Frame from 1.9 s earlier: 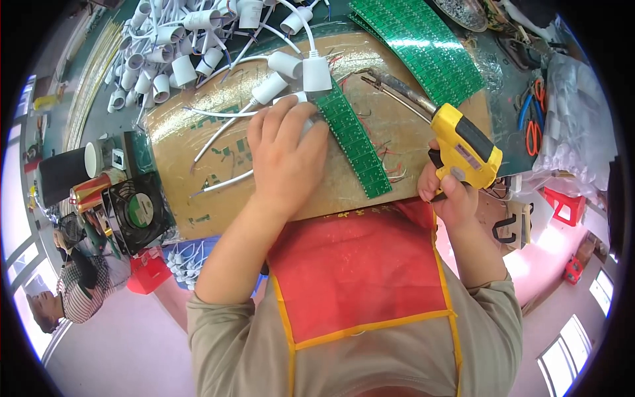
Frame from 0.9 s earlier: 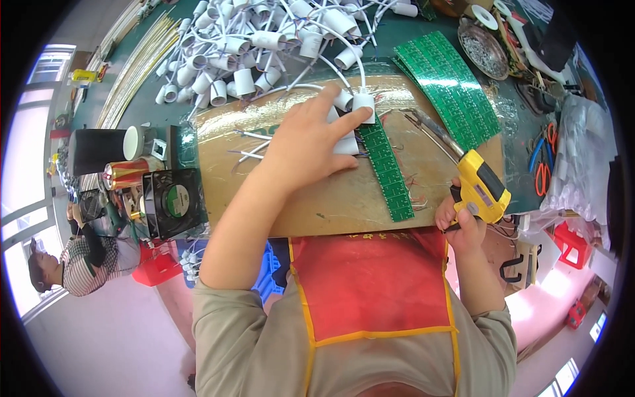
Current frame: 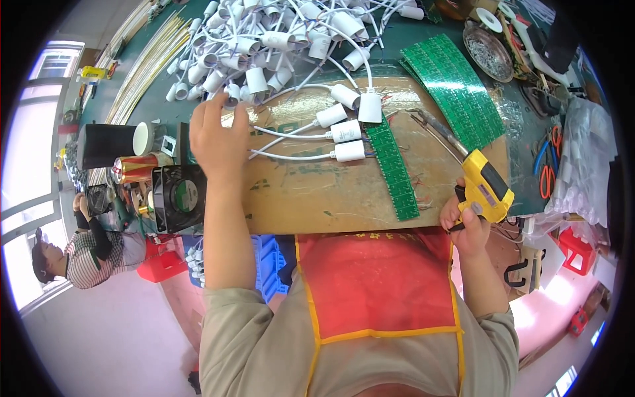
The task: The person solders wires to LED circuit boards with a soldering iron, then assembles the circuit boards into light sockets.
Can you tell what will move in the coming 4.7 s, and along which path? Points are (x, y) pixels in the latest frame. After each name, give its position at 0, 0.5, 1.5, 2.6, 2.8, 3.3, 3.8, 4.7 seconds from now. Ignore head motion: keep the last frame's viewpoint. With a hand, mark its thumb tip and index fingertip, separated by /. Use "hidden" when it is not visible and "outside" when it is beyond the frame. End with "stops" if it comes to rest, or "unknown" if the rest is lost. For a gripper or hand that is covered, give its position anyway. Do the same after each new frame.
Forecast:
yellow soldering gun: (482, 182) (481, 180) (480, 181) (482, 184) (481, 185) (464, 215) (460, 225) (466, 223)
white light socket with cord: hidden hidden (346, 178) (343, 170) (347, 170) (352, 161) stops
left hand: (239, 107)/(225, 97) (209, 98)/(203, 87) (258, 163)/(245, 152) (351, 174)/(355, 168) (364, 173)/(364, 165) (366, 166)/(368, 162) stops
right hand: (465, 212)/(457, 179) (464, 209)/(456, 175) (463, 213)/(454, 179) (465, 216)/(455, 176) (465, 216)/(454, 178) (444, 244)/(443, 228) (441, 251)/(437, 222) (447, 248)/(447, 243)

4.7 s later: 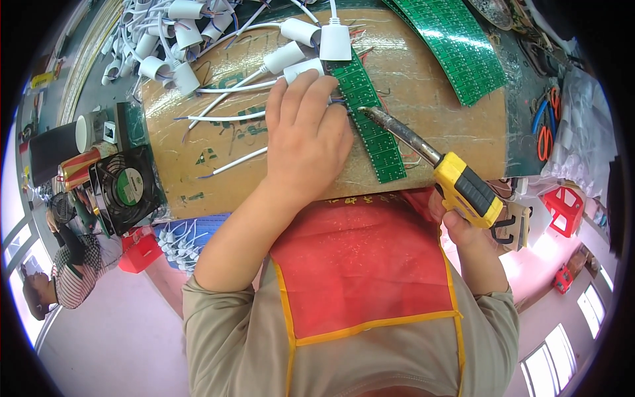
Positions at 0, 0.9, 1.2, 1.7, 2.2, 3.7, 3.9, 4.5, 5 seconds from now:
yellow soldering gun: (461, 185) (457, 187) (457, 186) (480, 181) (489, 141) (486, 136) (484, 137) (478, 159) (459, 197)
white light socket with cord: (319, 114) (320, 114) (320, 114) (319, 114) (318, 113) (311, 98) stops
white light socket with cord: hidden hidden hidden hidden hidden hidden (267, 146) (318, 124) (330, 125)
left hand: (338, 119)/(340, 110) (338, 121)/(342, 117) (339, 122)/(342, 116) (340, 121)/(342, 116) (341, 123)/(342, 115) (173, 92)/(167, 68) (285, 146)/(290, 126) (330, 135)/(339, 128) (344, 136)/(350, 129)
right hand: (439, 214)/(439, 206) (437, 221)/(432, 185) (435, 220)/(432, 185) (459, 216)/(447, 182) (470, 181)/(451, 130) (468, 171)/(451, 125) (466, 173)/(449, 125) (461, 202)/(443, 145) (435, 230)/(427, 197)

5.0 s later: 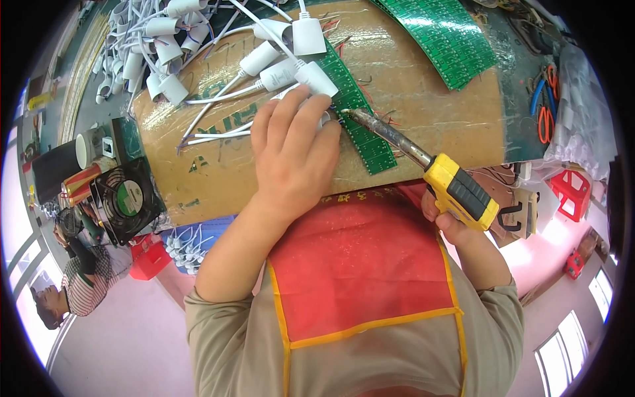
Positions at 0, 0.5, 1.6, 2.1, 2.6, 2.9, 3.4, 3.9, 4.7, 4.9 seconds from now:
yellow soldering gun: (455, 187) (454, 188) (452, 188) (452, 192) (471, 190) (481, 159) (478, 135) (475, 135) (474, 138) (474, 142)
white light socket with cord: (174, 89) (174, 89) (174, 89) (174, 89) (174, 89) (174, 89) (174, 89) (170, 94) (307, 143) (308, 143)
right hand: (432, 222)/(422, 188) (434, 225)/(427, 181) (433, 225)/(431, 196) (431, 219)/(435, 215) (443, 219)/(442, 211) (456, 201)/(442, 155) (459, 174)/(443, 125) (454, 174)/(438, 123) (453, 181)/(437, 125) (453, 185)/(438, 127)

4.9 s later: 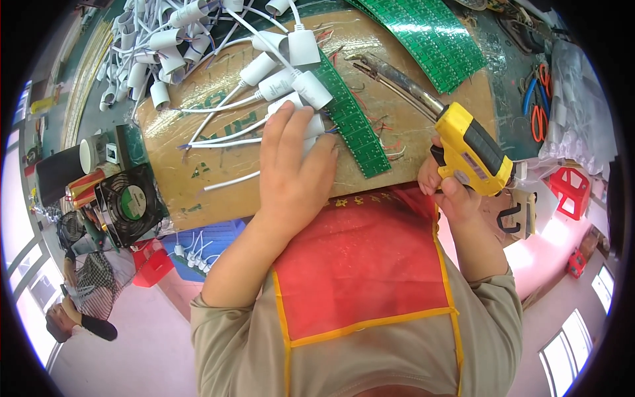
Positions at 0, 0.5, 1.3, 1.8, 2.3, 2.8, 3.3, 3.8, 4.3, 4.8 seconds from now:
yellow soldering gun: (466, 143) (462, 162) (457, 195) (453, 204) (452, 208) (452, 209) (447, 209) (446, 208) (449, 210) (458, 208)
left hand: (328, 151)/(329, 137) (323, 157)/(325, 150) (332, 149)/(334, 138) (329, 148)/(329, 140) (334, 149)/(334, 136) (332, 148)/(333, 136) (335, 147)/(337, 137) stops
right hand: (447, 186)/(431, 131) (444, 204)/(431, 155) (434, 227)/(429, 203) (430, 232)/(431, 223) (429, 234)/(434, 231) (429, 235)/(434, 230) (428, 235)/(428, 222) (426, 234)/(430, 225) (427, 235)/(431, 229) (434, 232)/(435, 224)

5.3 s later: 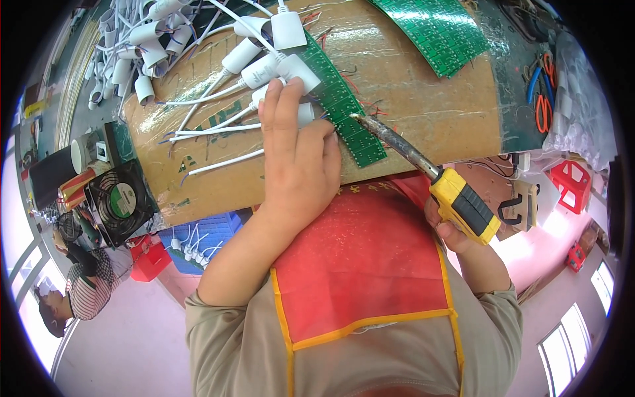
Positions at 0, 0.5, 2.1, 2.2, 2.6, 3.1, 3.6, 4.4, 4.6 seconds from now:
yellow soldering gun: (459, 200) (455, 201) (442, 207) (442, 206) (445, 208) (465, 195) (477, 139) (480, 129) (477, 126)
left hand: (327, 135)/(326, 125) (326, 140)/(328, 131) (327, 132)/(328, 131) (327, 133)/(328, 131) (327, 132)/(328, 133) (327, 132)/(327, 132) (327, 133)/(328, 133) (311, 161)/(306, 139) (302, 167)/(302, 142)
right hand: (432, 225)/(437, 219) (429, 227)/(436, 222) (421, 234)/(420, 202) (421, 233)/(420, 202) (423, 232)/(423, 210) (435, 220)/(437, 210) (450, 181)/(440, 129) (455, 171)/(440, 114) (454, 170)/(439, 114)

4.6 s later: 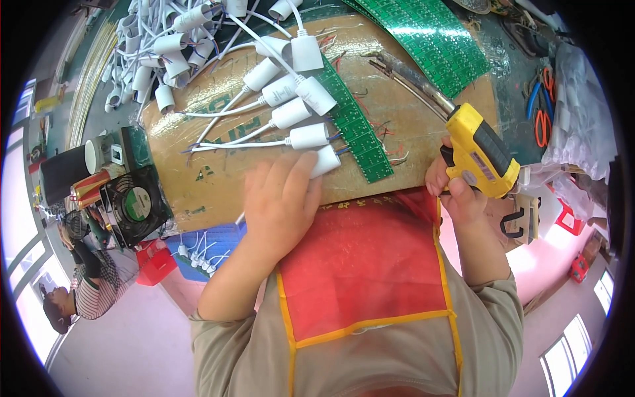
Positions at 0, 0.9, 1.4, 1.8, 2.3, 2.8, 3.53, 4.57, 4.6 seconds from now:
yellow soldering gun: (476, 145) (476, 145) (467, 157) (426, 145) (450, 181) (442, 213) (444, 215) stops
green circuit board strip: (353, 122) (353, 122) (353, 122) (346, 107) (341, 102) stops
white light socket with cord: (322, 161) (302, 132) (302, 132) (302, 132) (302, 132) hidden hidden hidden hidden
white light socket with cord: (165, 98) (165, 98) (141, 118) (131, 194) (315, 146) (314, 141) stops
left hand: (314, 182)/(315, 159) (177, 107)/(150, 109) (145, 128)/(128, 123) (153, 189)/(126, 195) (328, 154)/(334, 145) (325, 149)/(332, 142) (330, 149)/(335, 143) stops
right hand: (454, 186)/(442, 133) (458, 181)/(443, 134) (441, 195)/(434, 153) (394, 191)/(391, 181) (427, 227)/(410, 170) (417, 238)/(424, 235) stops

